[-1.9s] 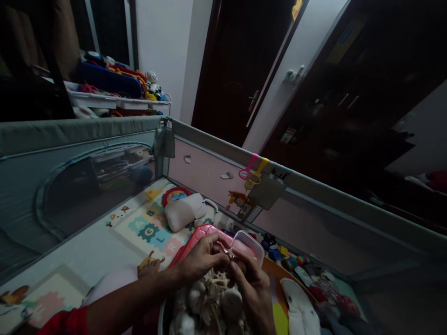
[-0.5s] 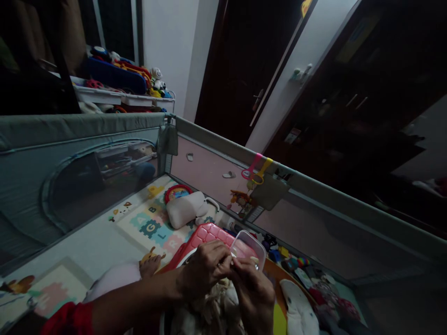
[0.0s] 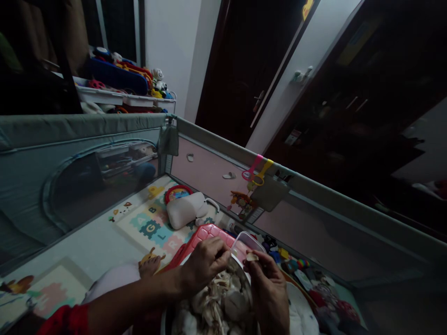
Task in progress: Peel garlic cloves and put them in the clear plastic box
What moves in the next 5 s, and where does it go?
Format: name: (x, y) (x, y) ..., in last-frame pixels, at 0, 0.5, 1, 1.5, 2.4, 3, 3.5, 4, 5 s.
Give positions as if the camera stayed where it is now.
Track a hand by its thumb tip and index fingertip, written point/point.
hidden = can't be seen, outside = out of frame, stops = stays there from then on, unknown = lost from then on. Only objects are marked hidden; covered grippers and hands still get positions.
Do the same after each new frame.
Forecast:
garlic clove: (251, 257) (239, 264) (237, 266) (234, 266) (254, 257) (235, 262) (235, 264) (233, 260) (237, 262)
left hand: (227, 252)/(225, 263) (235, 265)/(239, 269) (236, 264)/(239, 272) (231, 263)/(233, 272) (221, 269)/(224, 274) (232, 259)/(235, 263) (230, 266)/(233, 272) (229, 262)/(230, 268) (225, 263)/(234, 265)
right hand: (249, 260)/(252, 252) (238, 270)/(237, 257) (236, 272)/(235, 261) (234, 272)/(231, 265) (253, 261)/(254, 250) (233, 267)/(232, 256) (237, 269)/(235, 260) (236, 271)/(233, 261) unknown

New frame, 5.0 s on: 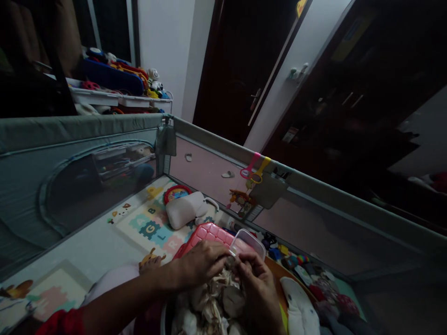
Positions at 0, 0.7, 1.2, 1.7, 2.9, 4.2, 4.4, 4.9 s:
garlic clove: (235, 259) (232, 269) (232, 263) (230, 258) (236, 265) (235, 260) (245, 256) (239, 258)
left hand: (224, 260)/(233, 262) (226, 266)/(228, 271) (227, 259)/(229, 264) (225, 257)/(229, 263) (230, 265)/(235, 270) (226, 256)/(229, 263) (224, 255)/(228, 262) (236, 263)/(245, 256)

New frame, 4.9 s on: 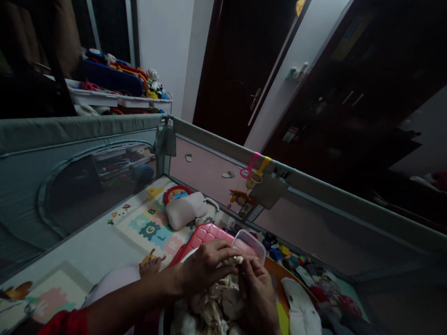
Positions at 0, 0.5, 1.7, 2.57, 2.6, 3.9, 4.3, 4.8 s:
garlic clove: (239, 260) (250, 256) (247, 263) (236, 266) (236, 269) (237, 288) (239, 279) (235, 273)
left hand: (236, 265)/(245, 257) (220, 260)/(226, 263) (230, 267)/(237, 266) (233, 268)/(233, 271) (233, 268)/(232, 271) (232, 288)/(232, 294) (235, 287)/(238, 272) (231, 273)/(242, 273)
right hand: (242, 258)/(236, 262) (256, 253)/(249, 258) (249, 264)/(243, 246) (234, 270)/(234, 264) (234, 271)/(234, 264) (239, 298)/(237, 292) (241, 279)/(240, 281) (241, 276)/(238, 276)

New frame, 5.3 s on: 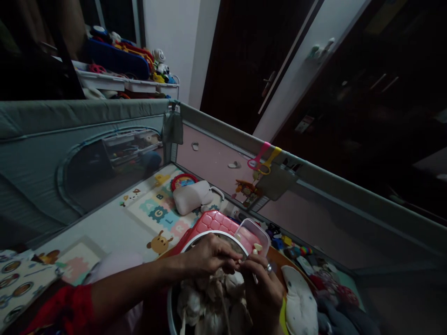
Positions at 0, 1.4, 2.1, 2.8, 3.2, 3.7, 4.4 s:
garlic clove: (240, 262) (233, 236) (240, 250) (239, 256) (235, 269) (235, 262) (251, 276)
left hand: (236, 261)/(245, 266) (236, 242)/(237, 231) (243, 261)/(246, 247) (235, 267)/(244, 258) (230, 278)/(237, 270) (228, 271)/(236, 264) (244, 282)/(246, 279)
right hand: (245, 262)/(238, 269) (229, 263)/(222, 259) (242, 256)/(239, 254) (241, 262)/(239, 272) (238, 267)/(235, 278) (240, 264)/(238, 270) (258, 274)/(251, 282)

